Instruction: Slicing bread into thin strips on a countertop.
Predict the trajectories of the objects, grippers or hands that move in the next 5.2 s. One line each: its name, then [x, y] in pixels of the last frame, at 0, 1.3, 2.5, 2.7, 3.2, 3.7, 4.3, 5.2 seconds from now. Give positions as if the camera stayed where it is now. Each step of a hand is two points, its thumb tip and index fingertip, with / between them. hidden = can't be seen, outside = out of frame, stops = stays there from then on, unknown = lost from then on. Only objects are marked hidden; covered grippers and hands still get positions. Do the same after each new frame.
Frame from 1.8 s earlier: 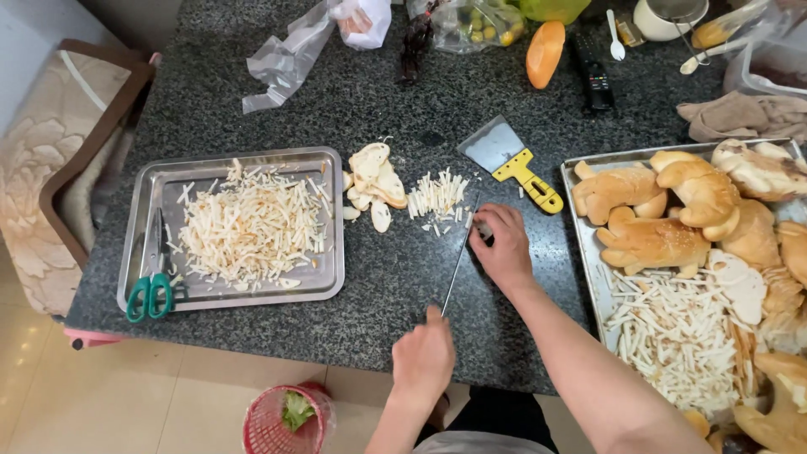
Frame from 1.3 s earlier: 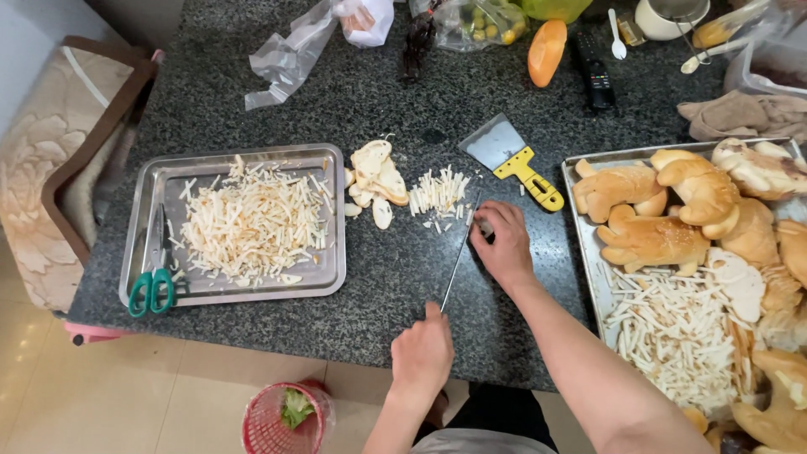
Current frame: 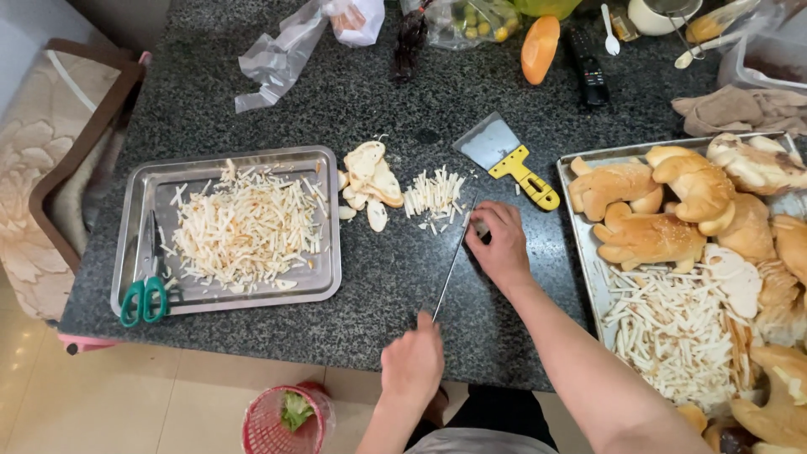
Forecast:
long thin knife: [446, 282] [445, 286] [445, 281] [440, 293] [427, 302] [441, 287] stops
left hand: [435, 330]/[421, 330] [436, 333]/[424, 338] [430, 330]/[417, 330] [426, 342]/[415, 342] [416, 352]/[404, 349] [431, 337]/[418, 336] [433, 330]/[419, 328] [431, 334]/[419, 336]

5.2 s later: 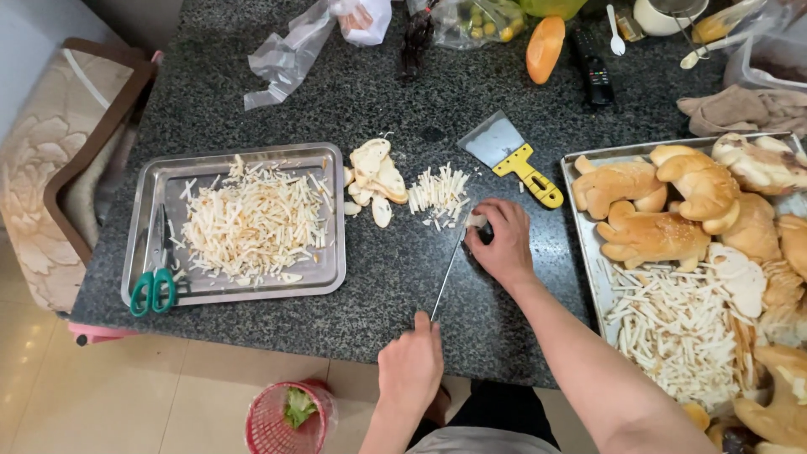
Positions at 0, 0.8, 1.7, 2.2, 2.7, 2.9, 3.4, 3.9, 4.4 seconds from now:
long thin knife: [445, 280] [455, 262] [439, 287] [449, 280] [445, 292] [451, 275] [446, 283] [453, 271] [454, 274]
left hand: [433, 329]/[421, 331] [443, 308]/[432, 312] [428, 336]/[416, 339] [436, 330]/[424, 332] [433, 342]/[422, 346] [439, 324]/[427, 323] [433, 333]/[421, 335] [443, 318]/[432, 321] [443, 324]/[433, 326]

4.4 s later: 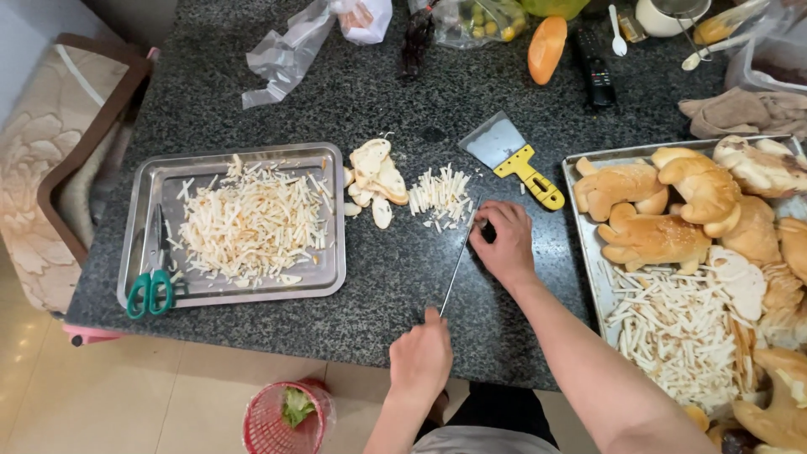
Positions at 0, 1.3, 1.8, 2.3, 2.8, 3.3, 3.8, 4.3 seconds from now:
long thin knife: [453, 276] [449, 281] [448, 286] [437, 310] [453, 284] [463, 255] [455, 275] [445, 286]
left hand: [442, 326]/[431, 328] [436, 330]/[424, 331] [433, 337]/[421, 334] [422, 358]/[410, 358] [440, 333]/[427, 333] [450, 304]/[438, 307] [443, 323]/[431, 322] [432, 332]/[420, 333]

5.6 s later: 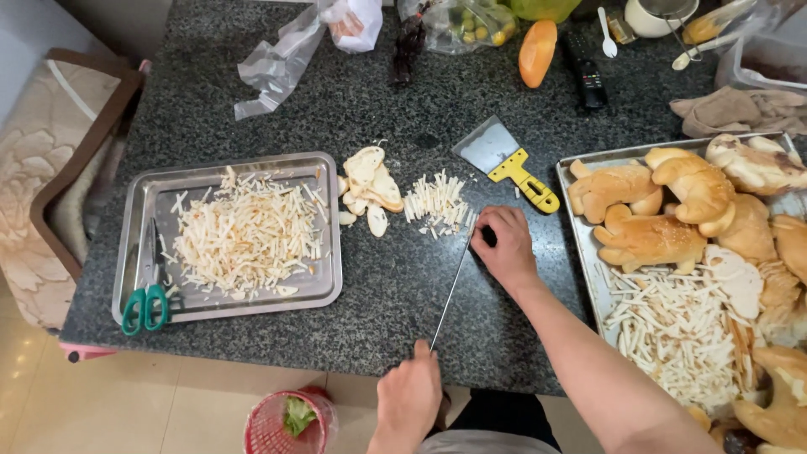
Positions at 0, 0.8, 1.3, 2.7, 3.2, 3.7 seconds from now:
long thin knife: [445, 308] [451, 289] stops
left hand: [432, 359]/[421, 358] [439, 336]/[426, 338] stops

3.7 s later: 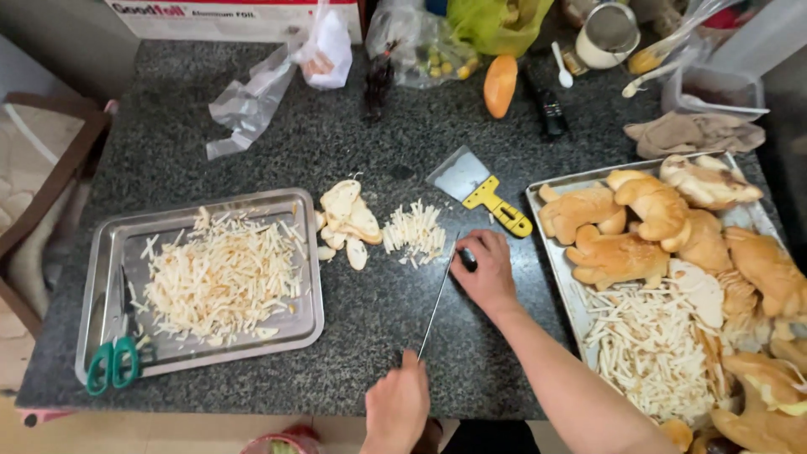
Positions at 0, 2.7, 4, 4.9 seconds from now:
long thin knife: [431, 320] [379, 355] [433, 329] [432, 338]
left hand: [420, 369]/[408, 369] [378, 397]/[373, 394] [425, 381]/[411, 374] [424, 389]/[412, 381]
right hand: [457, 258]/[459, 250] [476, 270]/[478, 255] [459, 274]/[461, 266] [460, 274]/[461, 270]

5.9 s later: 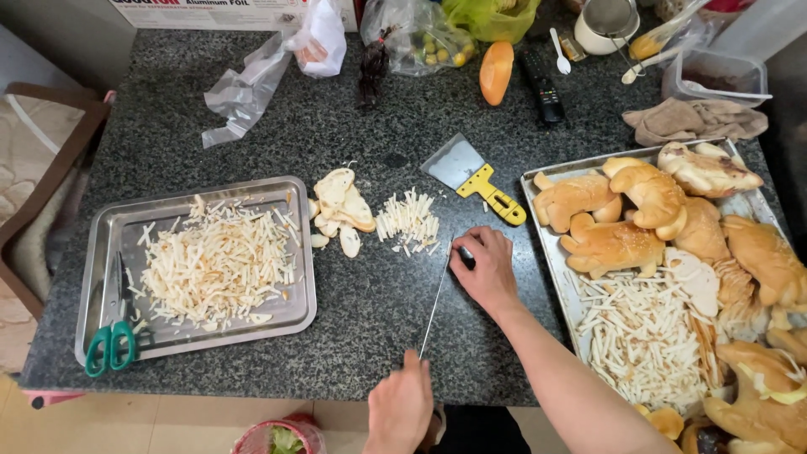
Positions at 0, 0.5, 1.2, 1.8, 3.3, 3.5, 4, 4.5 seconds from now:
long thin knife: [431, 318] [408, 340] [414, 326] [333, 300] [364, 302] [399, 315] [432, 312] [436, 307]
oval bread slice: hidden hidden hidden hidden [473, 229] [483, 250] [464, 251] [463, 247]
left hand: [424, 367]/[412, 368] [403, 388]/[389, 386] [401, 363]/[389, 363] [345, 345]/[340, 344] [370, 351]/[364, 352] [398, 363]/[392, 362] [423, 361]/[409, 361] [426, 355]/[414, 357]
right hand: [454, 255]/[455, 249] [456, 248]/[454, 243] [492, 281]/[494, 275] [404, 208]/[398, 189] [487, 222]/[482, 216] [501, 252]/[500, 230] [461, 262]/[462, 248] [461, 256]/[461, 243]

